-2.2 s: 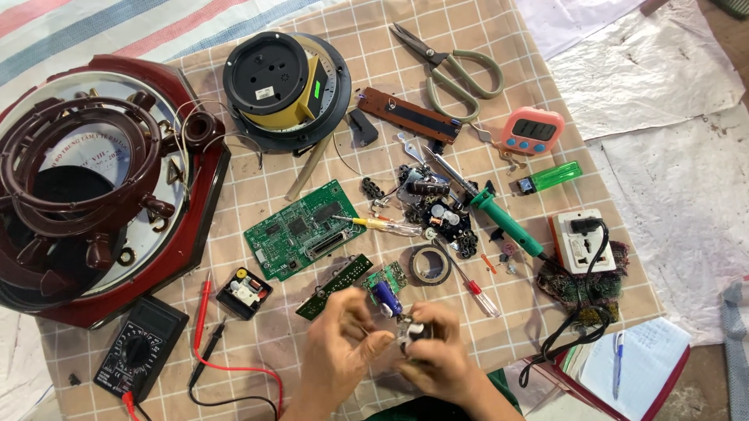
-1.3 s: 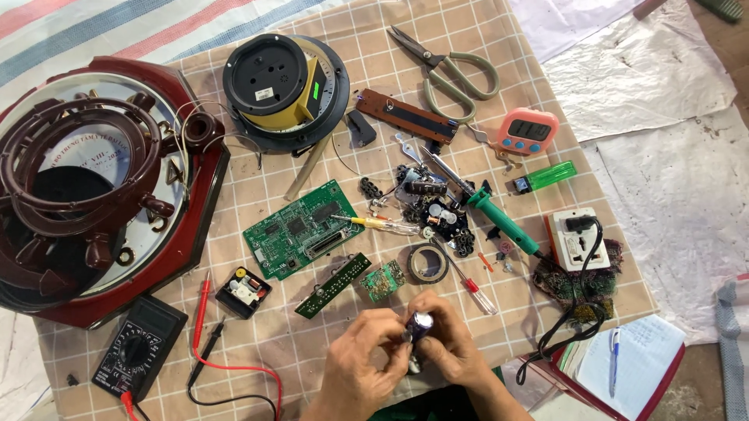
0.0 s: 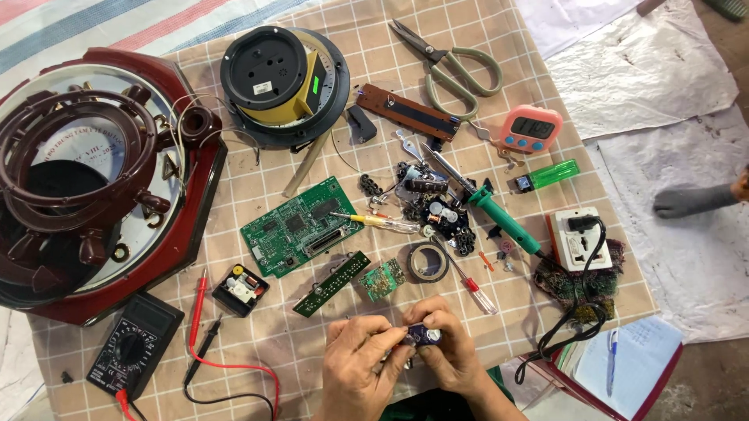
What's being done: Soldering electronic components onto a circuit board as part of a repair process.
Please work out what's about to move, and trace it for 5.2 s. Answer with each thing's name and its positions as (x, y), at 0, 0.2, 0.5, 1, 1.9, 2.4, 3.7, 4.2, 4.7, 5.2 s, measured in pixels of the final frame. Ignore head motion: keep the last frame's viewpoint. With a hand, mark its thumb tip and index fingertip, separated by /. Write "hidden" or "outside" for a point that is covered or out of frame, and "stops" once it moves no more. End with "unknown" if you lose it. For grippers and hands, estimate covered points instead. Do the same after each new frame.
blue capacitor with attached small component: (419, 338) (419, 337) (417, 340) (418, 334) (421, 334) (423, 332) (402, 362) (390, 375) (321, 379) (232, 253)
left hand: (410, 340)/(405, 330) (414, 339)/(407, 335) (417, 344)/(404, 347) (407, 332)/(407, 326) (412, 340)/(404, 324) (411, 329)/(408, 329) (363, 333)/(363, 339) (402, 395)/(386, 324) (332, 385)/(344, 338) (252, 265)/(242, 237)
right hand: (425, 348)/(423, 323) (427, 347)/(425, 321) (423, 347)/(420, 329) (420, 341)/(422, 320) (429, 342)/(427, 317) (425, 341)/(426, 319) (419, 361)/(418, 344) (404, 378)/(391, 359) (328, 415)/(314, 359) (313, 199)/(275, 189)

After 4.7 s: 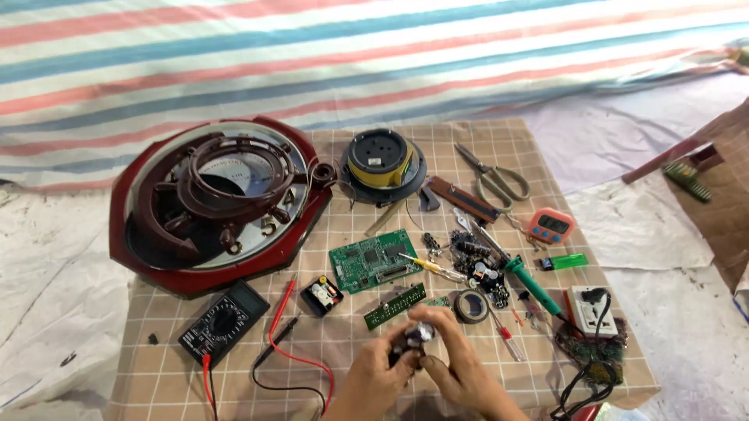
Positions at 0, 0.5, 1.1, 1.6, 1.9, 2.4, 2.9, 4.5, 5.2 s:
blue capacitor with attached small component: (413, 340) (354, 250) (362, 268) (369, 275) (372, 278) (364, 272) (361, 229) (350, 223) (350, 223)
yellowish glue stick: (383, 219) (387, 213) (547, 196) hidden hidden hidden (525, 227) stops
long brown circuit board with black strip: (462, 200) (462, 200) (462, 200) (458, 196) (452, 191) (472, 194) (495, 249) (447, 329) (430, 328)
left hand: (416, 351)/(424, 324) (367, 260)/(360, 242) (374, 271)/(360, 251) (384, 278)/(363, 258) (385, 281)/(368, 258) (381, 277)/(364, 255) (377, 234)/(366, 217) (407, 359)/(405, 322) (388, 326)/(387, 309)
right hand: (424, 356)/(419, 315) (394, 238)/(371, 225) (538, 196)/(533, 203) (484, 204)/(478, 190) (462, 210)/(460, 186) (483, 198)/(476, 196) (516, 255)/(509, 244) (483, 326)/(478, 328) (470, 322)/(464, 305)

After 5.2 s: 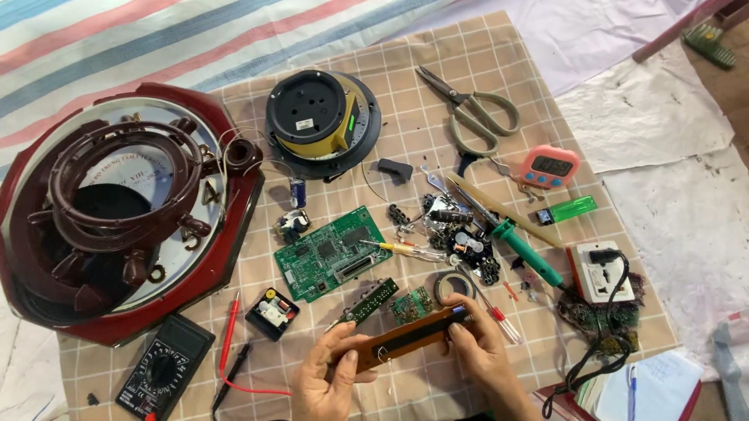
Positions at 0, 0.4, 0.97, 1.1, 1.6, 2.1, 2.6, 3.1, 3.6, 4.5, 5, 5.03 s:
long brown circuit board with black strip: (406, 336) (412, 342) (429, 340) (432, 347) (420, 345) (412, 344) (417, 351) (431, 330) (428, 336) (425, 337) (411, 345) (410, 344)
left hand: (352, 352)/(350, 325) (385, 365)/(386, 336) (397, 356)/(408, 346) (395, 360)/(408, 337) (393, 371)/(398, 351) (390, 376)/(387, 350) (401, 382)/(398, 350) (359, 361)/(373, 337) (361, 371)/(378, 344) (343, 356)/(357, 342) (337, 361)/(350, 354) (340, 366)/(354, 357)
right hand: (452, 327)/(444, 302) (458, 324)/(451, 300) (466, 317)/(457, 293) (470, 311)/(461, 289) (459, 341)/(457, 297) (473, 325)/(465, 308) (469, 328)/(460, 303) (488, 316)/(487, 297) (486, 323)/(490, 306) (486, 333)/(475, 318) (476, 350)/(465, 331) (475, 348)/(467, 330)

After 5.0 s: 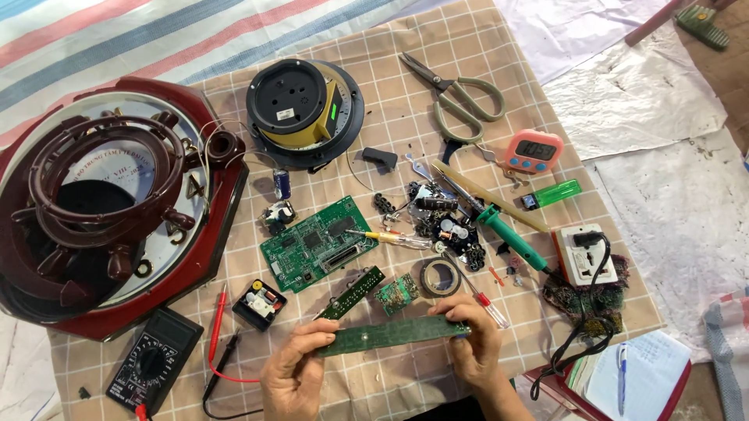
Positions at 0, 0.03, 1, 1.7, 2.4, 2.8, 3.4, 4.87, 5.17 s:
long brown circuit board with black strip: (394, 333) (394, 333) (409, 348) (409, 341) (420, 349) (409, 345) (364, 271) (350, 167) (350, 167)
left hand: (321, 351)/(334, 344) (324, 356)/(338, 346) (364, 382)/(375, 366) (383, 370)/(398, 359) (380, 391)/(394, 366) (380, 380)/(392, 363) (328, 319)/(340, 297) unknown
right hand: (458, 336)/(449, 318) (457, 335)/(451, 317) (492, 322)/(461, 305) (435, 327)/(441, 292) (451, 309)/(443, 298) (456, 313)/(441, 307) (464, 308)/(451, 305) (453, 306)/(438, 312) (452, 305)/(439, 310)

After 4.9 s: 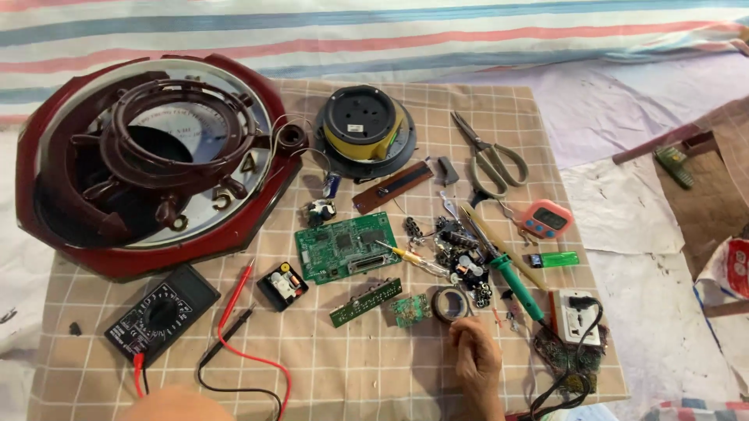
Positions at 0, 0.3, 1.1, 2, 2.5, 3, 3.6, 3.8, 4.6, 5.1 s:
narrow dark green circuit board: (365, 303) (365, 303) (365, 303) (372, 304) (377, 301) (370, 300) (369, 291) (369, 291) (389, 292) (386, 298)
green-handled soldering iron: (503, 264) (503, 264) (503, 264) (503, 264) (500, 271) (463, 340) (422, 353) (423, 381) (481, 327) (476, 328)
right hand: (467, 329)/(452, 332) (463, 330)/(450, 332) (447, 332)/(436, 324) (428, 301)/(420, 284) (504, 288)/(513, 259) (481, 355)/(473, 324) (444, 414)/outside (435, 393)/(433, 361) (516, 334)/(505, 327) (505, 331)/(501, 327)

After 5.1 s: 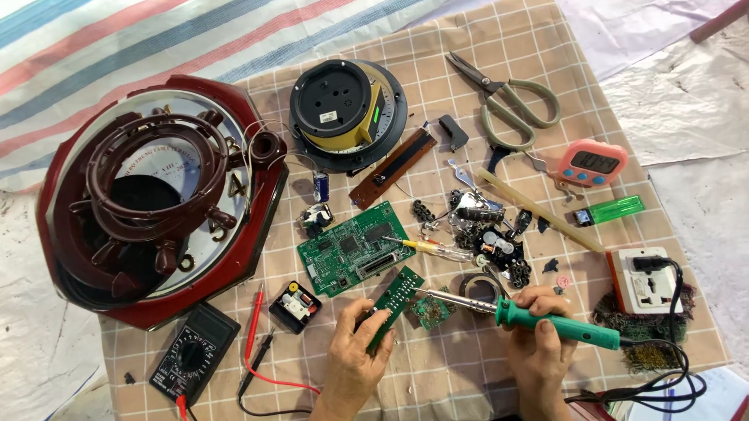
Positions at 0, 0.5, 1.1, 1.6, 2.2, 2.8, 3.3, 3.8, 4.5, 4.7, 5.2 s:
green-handled soldering iron: (510, 313) (510, 317) (506, 318) (504, 327) (504, 334) (502, 341) (503, 345) (498, 344) (494, 346) stops
left hand: (389, 331)/(386, 310) (387, 327)/(377, 298) stops
right hand: (540, 322)/(535, 317) (539, 322)/(531, 317) (532, 329)/(526, 319) (525, 338)/(524, 327) (526, 350)/(524, 333) (516, 345)/(503, 337) (513, 351)/(503, 343) (504, 351)/(497, 343) (498, 354)/(493, 347) (499, 357)/(493, 348) (495, 358)/(488, 350)

